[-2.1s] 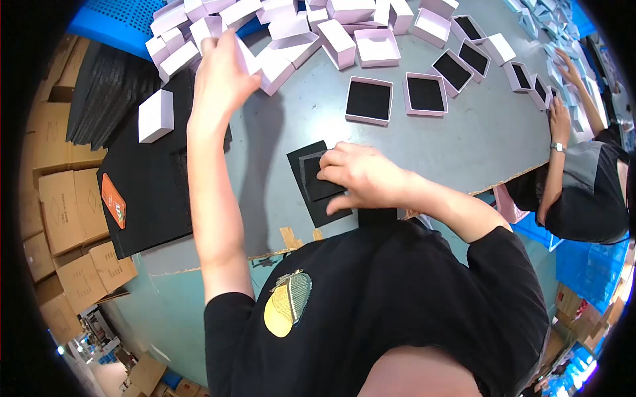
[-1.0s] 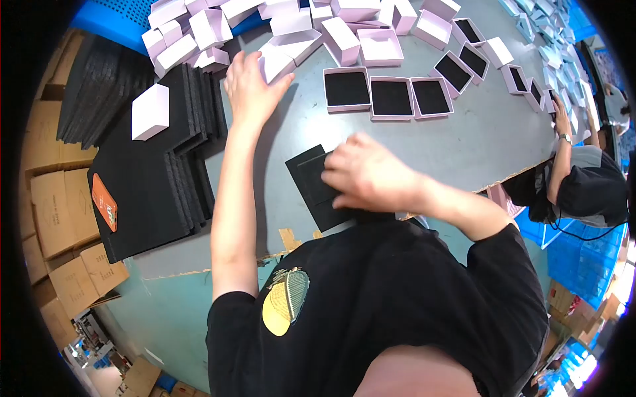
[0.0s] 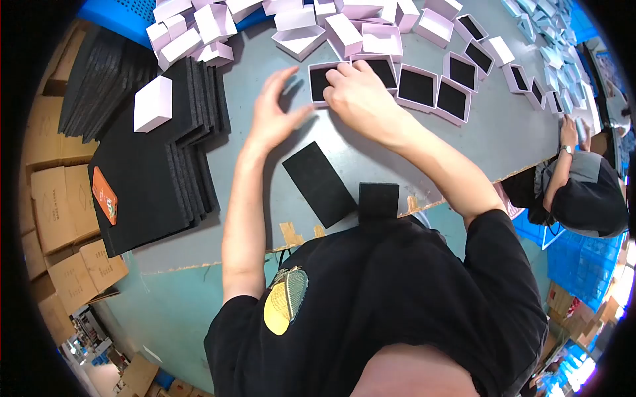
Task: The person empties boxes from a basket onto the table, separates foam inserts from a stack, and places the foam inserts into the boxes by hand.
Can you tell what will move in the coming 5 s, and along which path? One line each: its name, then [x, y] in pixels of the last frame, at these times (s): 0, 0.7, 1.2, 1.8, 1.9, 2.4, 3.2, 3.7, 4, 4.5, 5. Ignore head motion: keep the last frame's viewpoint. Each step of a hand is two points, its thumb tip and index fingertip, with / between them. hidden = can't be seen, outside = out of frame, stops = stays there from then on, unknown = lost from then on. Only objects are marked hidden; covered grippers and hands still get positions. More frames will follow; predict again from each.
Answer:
pale pink box: [378, 71] [378, 74] [378, 74] [465, 70] [472, 70] stops
pale pink box: [326, 83] [460, 64] stops
pale pink box: [300, 42] [300, 42] [305, 41] [353, 107] [371, 108] [388, 102] [412, 71] stops
pale pink box: [344, 35] [344, 35] [344, 35] [344, 35] [344, 35] [344, 35] [328, 113] [350, 148] [373, 129] [423, 112] [423, 112]
pale pink box: hidden hidden hidden [301, 31] [301, 31] [301, 31] [301, 31] [301, 31] [301, 31] [306, 31] [308, 54]
black foam insert: [323, 83] [460, 64] stops
black foam insert: [308, 164] [305, 151] [317, 136] [422, 82] [417, 73] [387, 102] [412, 71] stops
black foam insert: [379, 201] [379, 201] [379, 201] [379, 201] [379, 201] [379, 201] [400, 144] [358, 143] [372, 132] [423, 112] [423, 112]
black foam insert: [331, 202] [317, 218] [314, 202] [314, 202] [314, 202] [314, 202] [314, 202] [314, 202] [314, 202] [311, 200] [388, 140]
left hand: [309, 106]/[297, 68] [301, 162]/[278, 135] [310, 50]/[293, 34] [345, 131]/[334, 74] [365, 135]/[353, 72] [383, 128]/[374, 68] [339, 148]/[374, 93] [364, 170]/[343, 101] [379, 162]/[374, 100] [307, 53]/[309, 23] [315, 62]/[305, 27]
right hand: [334, 104]/[335, 100] [322, 189]/[304, 157] [339, 135]/[333, 125] [441, 88]/[434, 76] [441, 84]/[439, 74] [409, 122]/[398, 115] [407, 164]/[406, 145] [384, 169]/[376, 160] [381, 159]/[381, 156] [332, 211]/[311, 205] [407, 153]/[398, 142]

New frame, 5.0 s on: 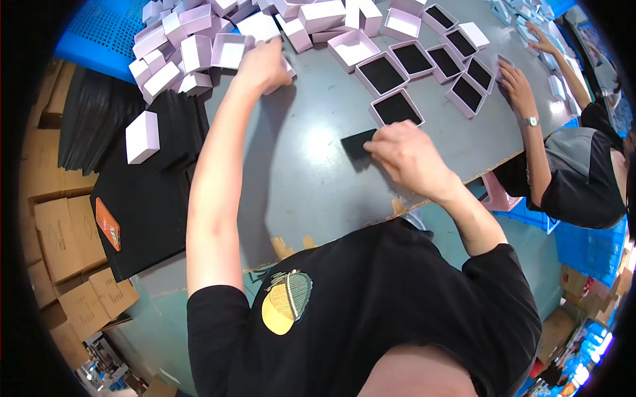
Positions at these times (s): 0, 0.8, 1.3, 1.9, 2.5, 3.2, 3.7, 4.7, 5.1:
pale pink box: [280, 72] [340, 139] [462, 59] stops
pale pink box: hidden [295, 33] [295, 33] [295, 33] [295, 33] [295, 33] [301, 34] [381, 74] [421, 68]
black foam insert: [361, 146] [338, 140] [462, 59] stops
stack of black foam inserts: hidden hidden hidden [198, 138] [285, 174] [334, 193] [327, 197] [340, 189] [340, 189]
stack of black foam inserts: hidden hidden hidden hidden [210, 137] [262, 183] [277, 196] stops
black foam strip: hidden hidden hidden hidden [248, 169] [288, 217] stops
black foam insert: hidden hidden hidden hidden hidden hidden hidden [387, 67] [421, 66]
left hand: [286, 80]/[274, 46] [325, 174]/[296, 123] [132, 166]/[112, 143] [147, 145]/[140, 125] [162, 136]/[150, 104] [270, 176]/[250, 165] [348, 75]/[334, 44] [367, 108]/[356, 49] [407, 103]/[407, 47]
right hand: [381, 157]/[370, 147] [356, 164]/[350, 158] [189, 205]/[165, 198] [200, 159]/[197, 155] [309, 199]/[305, 194] [365, 211]/[363, 205] [366, 209]/[352, 202] [397, 89]/[395, 79] [425, 102]/[424, 97]

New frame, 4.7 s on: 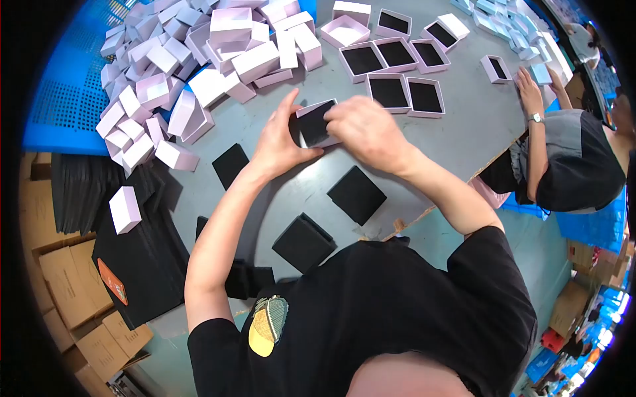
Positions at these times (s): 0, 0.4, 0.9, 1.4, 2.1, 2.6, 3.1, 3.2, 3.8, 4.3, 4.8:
pale pink box: [318, 123] [362, 104] [373, 93] stops
pale pink box: [352, 12] [352, 12] [352, 12] [352, 12] [357, 5] [330, 64] [341, 126] [367, 103] [397, 85] stops
pale pink box: hidden hidden hidden hidden hidden hidden [308, 46] [308, 46] [330, 51] [335, 133] [363, 98]
pale pink box: hidden hidden hidden hidden hidden hidden [287, 49] [287, 49] [287, 49] [287, 49] [282, 67]
black foam insert: [316, 123] [361, 104] [373, 93] stops
black foam insert: [357, 195] [357, 195] [354, 181] [349, 38] [355, 30] stops
black foam insert: hidden hidden [371, 192] [371, 192] [369, 189] [390, 43] [339, 126] [366, 103] [397, 85] stops
black foam insert: hidden hidden hidden hidden hidden hidden hidden hidden [293, 241] [307, 203] [360, 98]
left hand: [319, 152]/[297, 91] [359, 139]/[351, 75] [351, 52]/[348, 42] [343, 71]/[356, 50] [332, 15]/[343, 14] [317, 89]/[317, 30] [343, 154]/[326, 99] [333, 133]/[337, 90] [337, 39]/[330, 35] [327, 151]/[324, 100] [301, 87]/[276, 59]
right hand: [339, 134]/[335, 125] [376, 136]/[376, 130] [383, 195]/[365, 187] [364, 49]/[364, 47] [388, 212]/[371, 205] [410, 72]/[412, 59] [349, 147]/[352, 147] [375, 123]/[374, 124] [328, 253]/[306, 239] [342, 215]/[336, 207] [372, 122]/[370, 120]

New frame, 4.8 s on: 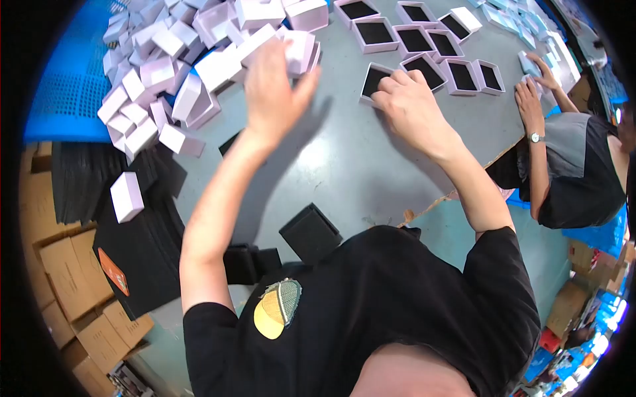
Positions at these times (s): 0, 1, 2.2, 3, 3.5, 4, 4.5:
pale pink box: [380, 84] [364, 84] stops
pale pink box: [296, 50] [334, 119] [343, 89] stops
pale pink box: hidden [257, 60] [312, 137] [389, 98] stops
pale pink box: hidden [301, 63] [301, 63] [294, 75] [291, 93] [332, 53] [332, 53]
pale pink box: hidden hidden hidden hidden hidden [240, 67] [283, 20]
stack of black foam inserts: [310, 233] [310, 233] [310, 233] [307, 220] [295, 91] [345, 53] [345, 53]
black foam insert: [378, 83] [364, 84] stops
black foam insert: [309, 233] [326, 107] [343, 89] stops
black foam insert: hidden [306, 236] [305, 127] [320, 126] stops
black foam insert: [229, 145] [229, 145] [229, 145] [229, 145] [229, 145] [232, 159] [325, 112]
left hand: [316, 70]/[291, 40] [341, 137]/[326, 82] [327, 146]/[300, 82] [286, 92]/[284, 90] [320, 110]/[277, 56] [242, 62]/[248, 34] [279, 38]/[265, 3]
right hand: [387, 109]/[384, 107] [356, 124]/[354, 116] [336, 132]/[328, 124] [333, 236]/[315, 224] [315, 103]/[311, 101] [252, 164]/[241, 155] [344, 106]/[340, 105]

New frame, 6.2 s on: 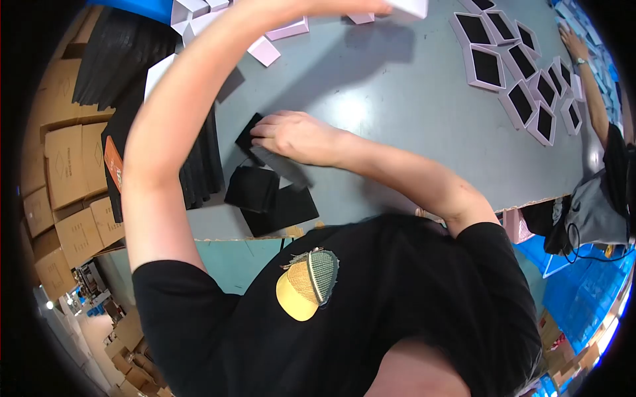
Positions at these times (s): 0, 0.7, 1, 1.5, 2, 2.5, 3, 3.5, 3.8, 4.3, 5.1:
pale pink box: [407, 8] [367, 49] [367, 49] [362, 47] [384, 49] [468, 38] stops
pale pink box: hidden hidden hidden outside outside outside outside [403, 71] [412, 75] [438, 57] [438, 57]
stack of black foam inserts: [252, 189] [307, 104] [313, 105] [313, 105] [313, 105] [313, 105] [313, 105] [313, 105] [313, 105] [318, 105] [373, 144]
black foam insert: [253, 137] [391, 99] [409, 95] [360, 43] [383, 48] [468, 38] stops
black foam insert: [281, 167] [338, 174] [338, 174] [338, 174] [338, 174] [338, 174] [401, 137] [437, 38] [410, 74] [439, 56] [439, 56]
left hand: [374, 10]/outside [374, 110]/[372, 88] [364, 111]/[363, 108] [311, 69]/[316, 43] [377, 69]/[380, 19] [365, 22]/outside outside [393, 91]/[394, 15] [412, 101]/[409, 24] [313, 121]/[315, 72] [361, 149]/[359, 103]
right hand: [281, 146]/[264, 137] [400, 122]/[395, 102] [418, 112]/[417, 99] [380, 59]/[379, 57] [398, 76]/[391, 64] [367, 171]/[363, 149] [427, 140]/[420, 134] [456, 55]/[454, 43] [429, 98]/[423, 90] [345, 104]/[337, 80] [490, 220]/[495, 209]

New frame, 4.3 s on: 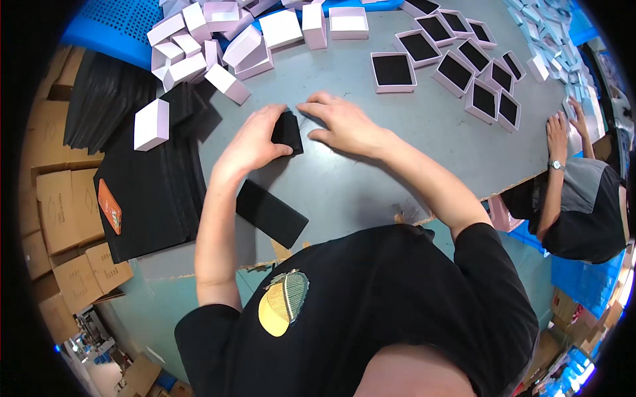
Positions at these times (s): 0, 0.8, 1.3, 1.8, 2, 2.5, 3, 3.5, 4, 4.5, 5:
pale pink box: [314, 26] [314, 26] [314, 26] [314, 26] [319, 31] [315, 46] [362, 90] [380, 77] stops
pale pink box: [348, 23] [348, 23] [348, 23] [348, 23] [348, 23] [348, 23] [348, 23] [348, 23] [322, 97] [326, 131] [336, 128]
stack of black foam inserts: [287, 133] [334, 157] [359, 165] [392, 152] [392, 152] [392, 152] [392, 152] [382, 155] [391, 161] [333, 122] [324, 134]
black foam insert: hidden hidden hidden [371, 155] [366, 153] [366, 99] [361, 88] [380, 77] stops
left hand: [288, 149]/[284, 105] [332, 167]/[325, 126] [347, 171]/[346, 130] [328, 76]/[336, 50] [310, 45]/[330, 15] [311, 66]/[307, 23] [368, 116]/[340, 52] [335, 41]/[332, 27] [315, 123]/[312, 82] [338, 155]/[308, 92] [340, 155]/[316, 95]
right hand: [313, 130]/[303, 110] [466, 209]/[469, 198] [421, 172]/[422, 164] [469, 182]/[471, 163] [393, 177]/[379, 156] [388, 104]/[384, 101] [377, 108]/[371, 97] [398, 190]/[383, 172] [407, 191]/[393, 170] [350, 146]/[339, 136] [368, 148]/[362, 137]

